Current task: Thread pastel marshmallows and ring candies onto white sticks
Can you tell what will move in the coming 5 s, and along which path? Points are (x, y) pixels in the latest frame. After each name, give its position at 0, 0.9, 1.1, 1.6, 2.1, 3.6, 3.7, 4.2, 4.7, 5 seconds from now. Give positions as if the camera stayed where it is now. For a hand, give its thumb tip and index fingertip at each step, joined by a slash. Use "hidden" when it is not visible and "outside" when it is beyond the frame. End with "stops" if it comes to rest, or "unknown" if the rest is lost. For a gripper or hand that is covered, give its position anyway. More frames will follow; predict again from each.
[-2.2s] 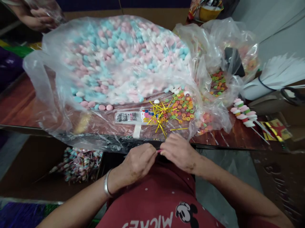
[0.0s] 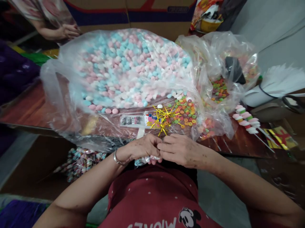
wrapped marshmallow skewer with blue tip: (145, 161) (138, 127) (149, 124) (58, 129) hidden hidden hidden hidden hidden hidden
pink and white marshmallow skewer with red and yellow rings: (244, 124) (244, 124) (244, 124) (244, 124) (244, 124) (244, 124) (244, 124) (244, 124) (249, 126) (256, 122)
clear printed candy sleeve: hidden hidden hidden (136, 119) (137, 119) (158, 125) (159, 126) (168, 132) (168, 138) (165, 135)
left hand: (161, 159)/(163, 156) (121, 119)/(151, 133) (143, 142)/(153, 155) (83, 139)/(85, 138) (86, 132)/(88, 127) (156, 126)/(154, 131) (158, 127)/(153, 134) (162, 132)/(163, 137) (161, 139)/(161, 141) (158, 136)/(158, 138)
right hand: (164, 158)/(164, 156) (156, 131)/(155, 136) (158, 131)/(154, 135) (148, 126)/(146, 128) (149, 115)/(149, 118) (163, 124)/(161, 126) (164, 124)/(163, 127) (172, 129)/(177, 139) (263, 135)/(260, 141) (266, 139)/(257, 134)

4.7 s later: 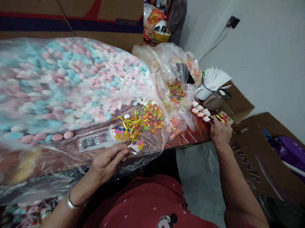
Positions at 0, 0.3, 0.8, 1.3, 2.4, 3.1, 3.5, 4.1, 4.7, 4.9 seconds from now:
pink and white marshmallow skewer with red and yellow rings: (201, 115) (203, 112) (148, 137) (147, 138) (148, 141) (147, 143) (144, 147) (141, 147) (138, 144) (137, 145)
clear printed candy sleeve: (136, 147) (132, 145) (121, 150) (115, 160) (122, 157) (121, 156) (122, 158) (119, 156) (118, 152) (118, 152)
left hand: (127, 151)/(129, 152) (123, 150)/(125, 151) (115, 153)/(119, 153) (116, 154)/(119, 158) (117, 157)/(119, 162) (117, 155)/(117, 162) (118, 156)/(118, 164) (116, 153)/(113, 161) (113, 152)/(114, 156) (113, 152)/(114, 156)
right hand: (210, 120)/(210, 125) (211, 123)/(206, 120) (170, 134)/(165, 133) (169, 134)/(161, 133) (170, 134)/(164, 134) (168, 137)/(163, 138) (167, 139)/(161, 141) (161, 140)/(159, 142) (158, 139)/(157, 143) (158, 140)/(158, 145)

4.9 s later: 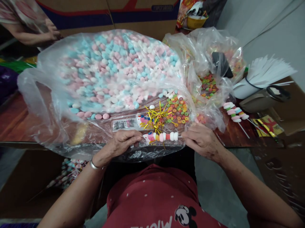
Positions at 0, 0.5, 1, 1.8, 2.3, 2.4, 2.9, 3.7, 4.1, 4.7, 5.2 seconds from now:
pink and white marshmallow skewer with red and yellow rings: (162, 137) (161, 134) (158, 142) (158, 154) (153, 155) (152, 156) (150, 155) (151, 154) (153, 154) (152, 157) (151, 159)
clear printed candy sleeve: (144, 139) (145, 140) (145, 147) (147, 163) (141, 163) (142, 163) (142, 161) (142, 162) (144, 161) (141, 160) (147, 162)
left hand: (141, 138)/(141, 142) (143, 139)/(141, 144) (150, 155)/(149, 151) (159, 173)/(153, 160) (150, 172)/(148, 163) (153, 169)/(150, 162) (153, 171)/(148, 165) (153, 171)/(148, 159) (148, 164)/(147, 160) (152, 172)/(146, 166) (159, 173)/(153, 164)
right hand: (185, 135)/(183, 141) (181, 133)/(180, 137) (179, 135)/(177, 138) (176, 142)/(177, 147) (170, 146)/(169, 146) (168, 149)/(171, 149) (164, 146)/(166, 148) (166, 143)/(169, 149) (170, 145)/(175, 152) (168, 151)/(175, 154) (162, 155)/(164, 162)

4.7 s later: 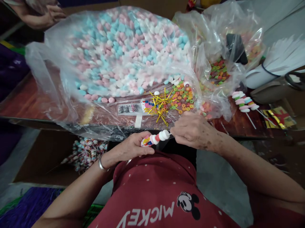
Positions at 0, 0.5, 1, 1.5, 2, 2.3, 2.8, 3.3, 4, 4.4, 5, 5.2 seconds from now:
pink and white marshmallow skewer with red and yellow rings: (155, 139) (155, 141) (154, 139) (154, 142) (151, 144) (148, 142) (149, 140) (140, 147) (142, 147) (152, 137) (143, 134) (144, 135)
clear printed candy sleeve: (145, 142) (150, 144) (151, 140) (153, 143) (151, 144) (148, 142) (149, 139) (140, 147) (142, 147) (152, 137) (143, 134) (144, 135)
left hand: (155, 152)/(150, 147) (162, 153)/(156, 146) (155, 150)/(149, 148) (161, 149)/(158, 144) (158, 129)/(159, 143) (152, 126)/(154, 138) (152, 128)/(152, 132) (153, 135)/(156, 142) (159, 133)/(154, 143) (159, 138)/(160, 142) (151, 122)/(150, 127) (153, 121)/(151, 126)
right hand: (172, 133)/(178, 138) (165, 138)/(167, 145) (169, 131)/(173, 136) (159, 138)/(164, 140) (159, 123)/(149, 109) (154, 128)/(152, 105) (154, 129)/(157, 128) (156, 136)/(155, 140) (160, 141)/(156, 136) (162, 136)/(165, 141) (179, 108)/(179, 110) (180, 110)/(180, 112)

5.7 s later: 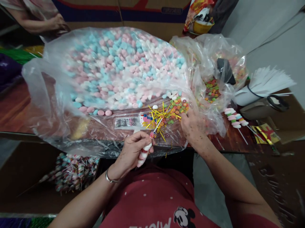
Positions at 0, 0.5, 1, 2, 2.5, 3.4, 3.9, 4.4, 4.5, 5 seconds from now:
pink and white marshmallow skewer with red and yellow rings: (144, 153) (151, 152) (151, 153) (150, 161) (155, 123) (122, 124) hidden hidden hidden hidden
clear printed candy sleeve: (144, 153) (151, 152) (151, 153) (150, 161) (141, 149) (122, 124) hidden hidden hidden hidden
clear printed candy sleeve: hidden hidden hidden hidden hidden hidden (129, 121) (129, 120) (127, 120) (145, 124)
gold twist tie: (180, 117) (160, 132) (158, 135) (159, 128) (159, 124) hidden hidden hidden hidden hidden
left hand: (153, 138)/(149, 143) (161, 136)/(155, 138) (159, 136)/(154, 135) (162, 151)/(163, 151) (155, 122)/(157, 121) (124, 140)/(134, 131) unknown
right hand: (183, 119)/(178, 120) (165, 134)/(161, 139) (162, 137)/(159, 139) (160, 147)/(160, 147) (160, 116)/(159, 121) (121, 144)/(124, 148) (142, 124)/(142, 129) (143, 114)/(144, 118) (142, 112)/(143, 117) (154, 123)/(151, 112)

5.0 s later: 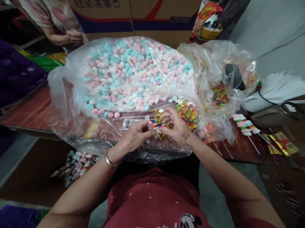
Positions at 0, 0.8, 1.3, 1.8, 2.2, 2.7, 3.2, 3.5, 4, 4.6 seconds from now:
pink and white marshmallow skewer with green rings: (242, 125) (242, 125) (242, 125) (250, 126) (203, 136) (179, 138) (172, 143) (171, 147) (167, 155) (164, 161)
clear printed candy sleeve: (152, 127) (162, 139) (164, 140) (161, 139) (156, 139) (155, 142) (153, 148) (152, 161) (153, 169) (155, 172)
left hand: (155, 132)/(151, 134) (158, 139)/(157, 143) (159, 143)/(159, 145) (157, 141)/(157, 143) (153, 140)/(152, 143) (153, 141)/(151, 147) (156, 146)/(154, 151) (164, 156)/(163, 156) (169, 166)/(165, 161) (169, 179)/(164, 164)
right hand: (160, 127)/(158, 116) (166, 134)/(167, 139) (232, 131)/(226, 129) (265, 144)/(261, 147) (231, 144)/(226, 143) (208, 141)/(201, 142) (198, 141)/(193, 141) (193, 141)/(189, 143) (183, 145)/(185, 149) (177, 145)/(182, 151)

